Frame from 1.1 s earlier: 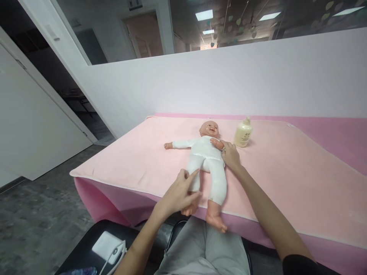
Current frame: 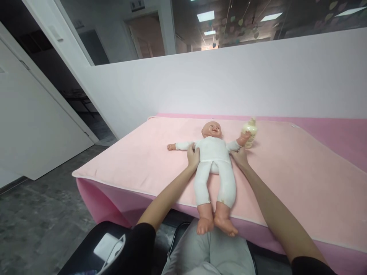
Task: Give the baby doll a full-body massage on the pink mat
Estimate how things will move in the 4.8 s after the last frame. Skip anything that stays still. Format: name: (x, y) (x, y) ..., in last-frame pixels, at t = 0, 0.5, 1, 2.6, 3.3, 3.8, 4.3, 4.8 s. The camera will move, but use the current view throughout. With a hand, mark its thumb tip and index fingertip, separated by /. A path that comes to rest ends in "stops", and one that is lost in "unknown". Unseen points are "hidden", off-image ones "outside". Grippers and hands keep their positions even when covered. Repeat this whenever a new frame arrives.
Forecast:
left hand: (197, 149)/(195, 143) (182, 139)/(182, 140) (189, 137)/(187, 136) unknown
right hand: (231, 151)/(234, 144) (229, 147)/(226, 144) (229, 147)/(226, 144) (234, 152)/(231, 150) (231, 150)/(229, 145) (227, 142)/(227, 148) (228, 145)/(227, 145) (234, 151)/(231, 150)

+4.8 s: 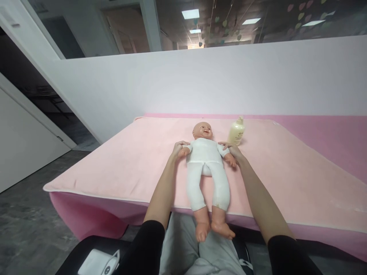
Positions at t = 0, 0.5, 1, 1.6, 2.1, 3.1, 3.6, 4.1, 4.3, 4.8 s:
left hand: (186, 146)/(186, 145) (189, 140)/(191, 140) (189, 139)/(189, 143) (190, 146)/(192, 141) (190, 139)/(189, 144) (191, 144)/(192, 136) (189, 141)/(188, 143) (188, 148)/(189, 145) (190, 147)/(192, 140) (190, 140)/(189, 143)
right hand: (225, 150)/(222, 148) (220, 143)/(219, 142) (219, 143)/(219, 144) (222, 148)/(220, 145) (217, 142)/(218, 146) (219, 148)/(218, 144) (216, 142)/(218, 145) (223, 150)/(223, 149) (222, 149)/(220, 144) (216, 143)/(218, 145)

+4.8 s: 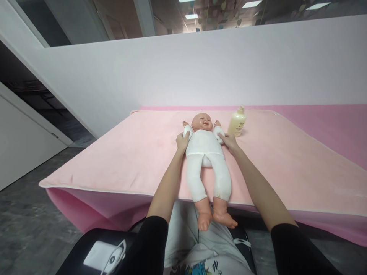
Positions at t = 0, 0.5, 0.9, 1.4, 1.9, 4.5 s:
right hand: (216, 134)/(218, 136) (221, 142)/(220, 138) (221, 138)/(219, 136) (217, 134)/(218, 136) (221, 141)/(220, 138) (222, 141)/(220, 136)

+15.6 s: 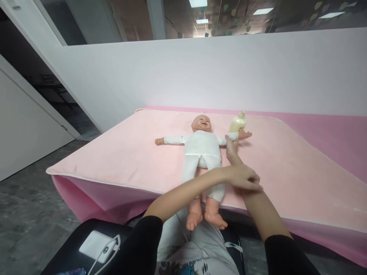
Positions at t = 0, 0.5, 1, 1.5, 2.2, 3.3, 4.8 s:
left hand: (263, 190)/(252, 189) (197, 217)/(200, 206) (190, 159)/(192, 145) (180, 205)/(185, 184) (193, 171)/(190, 157) (187, 181)/(187, 167) (192, 196)/(195, 181)
right hand: (226, 135)/(235, 134) (225, 135)/(235, 131) (218, 142)/(212, 134) (230, 137)/(235, 136) (225, 138)/(227, 135) (227, 139)/(229, 135) (227, 140)/(231, 138)

